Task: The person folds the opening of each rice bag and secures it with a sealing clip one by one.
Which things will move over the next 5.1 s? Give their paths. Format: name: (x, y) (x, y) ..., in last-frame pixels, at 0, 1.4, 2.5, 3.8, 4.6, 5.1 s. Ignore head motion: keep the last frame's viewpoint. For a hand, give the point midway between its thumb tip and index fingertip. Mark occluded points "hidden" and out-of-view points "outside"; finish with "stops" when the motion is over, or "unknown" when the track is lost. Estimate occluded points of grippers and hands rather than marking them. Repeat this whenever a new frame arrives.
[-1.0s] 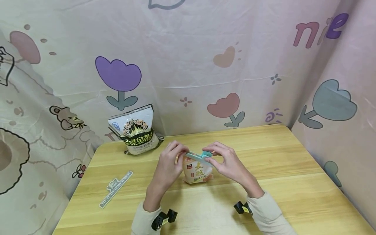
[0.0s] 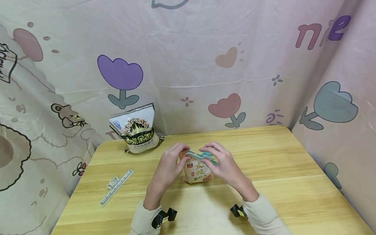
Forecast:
small orange and white rice bag: (197, 169) (205, 163) (222, 149) (230, 131) (230, 130) (229, 129)
teal sealing clip: (203, 157) (207, 148) (221, 134) (230, 117) stops
left hand: (186, 156) (198, 147) (214, 132) (223, 117) (223, 116) (215, 120)
right hand: (197, 158) (203, 151) (221, 135) (230, 119) (229, 118) (228, 116)

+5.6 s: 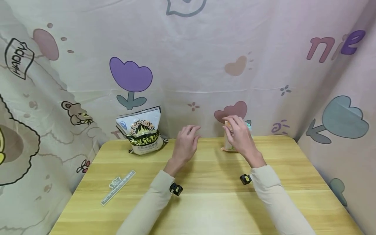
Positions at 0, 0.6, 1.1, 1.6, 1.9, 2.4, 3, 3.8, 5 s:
large white, black and gold rice bag: (143, 132) (143, 132) (143, 132) (143, 132) (143, 132) (143, 133) (143, 135) (144, 138) (167, 153)
left hand: (196, 132) (155, 127) (132, 123) (119, 118) (120, 115) (125, 115) (125, 118) (127, 123) (152, 139)
right hand: (220, 124) (186, 123) (168, 120) (154, 118) (147, 115) (142, 113) (144, 114) (149, 119) (176, 135)

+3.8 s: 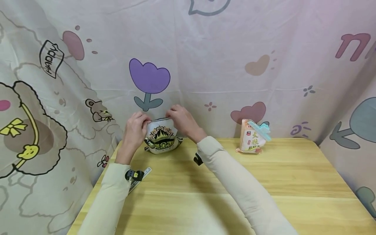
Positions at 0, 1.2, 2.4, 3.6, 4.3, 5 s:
large white, black and gold rice bag: (161, 136) (184, 153) (217, 167) (226, 170) (223, 170) (219, 170)
left hand: (145, 121) (170, 137) (203, 151) (211, 152) (204, 153) (199, 158)
right hand: (166, 117) (194, 134) (229, 150) (240, 152) (231, 151) (205, 153)

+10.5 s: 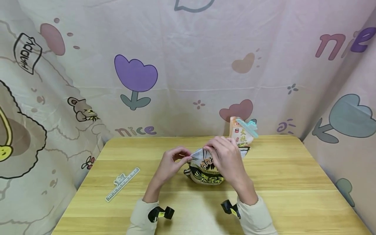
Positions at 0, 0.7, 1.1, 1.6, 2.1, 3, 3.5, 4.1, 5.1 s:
left hand: (188, 158) (185, 159) (185, 160) (192, 156) (196, 155) (190, 157) (189, 157) stops

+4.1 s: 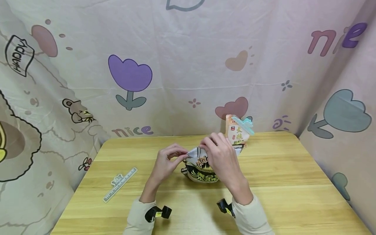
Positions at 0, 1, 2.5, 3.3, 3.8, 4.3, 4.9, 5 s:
left hand: (184, 156) (183, 156) (131, 156) (118, 174) (115, 181) (114, 182) (114, 175) (114, 175)

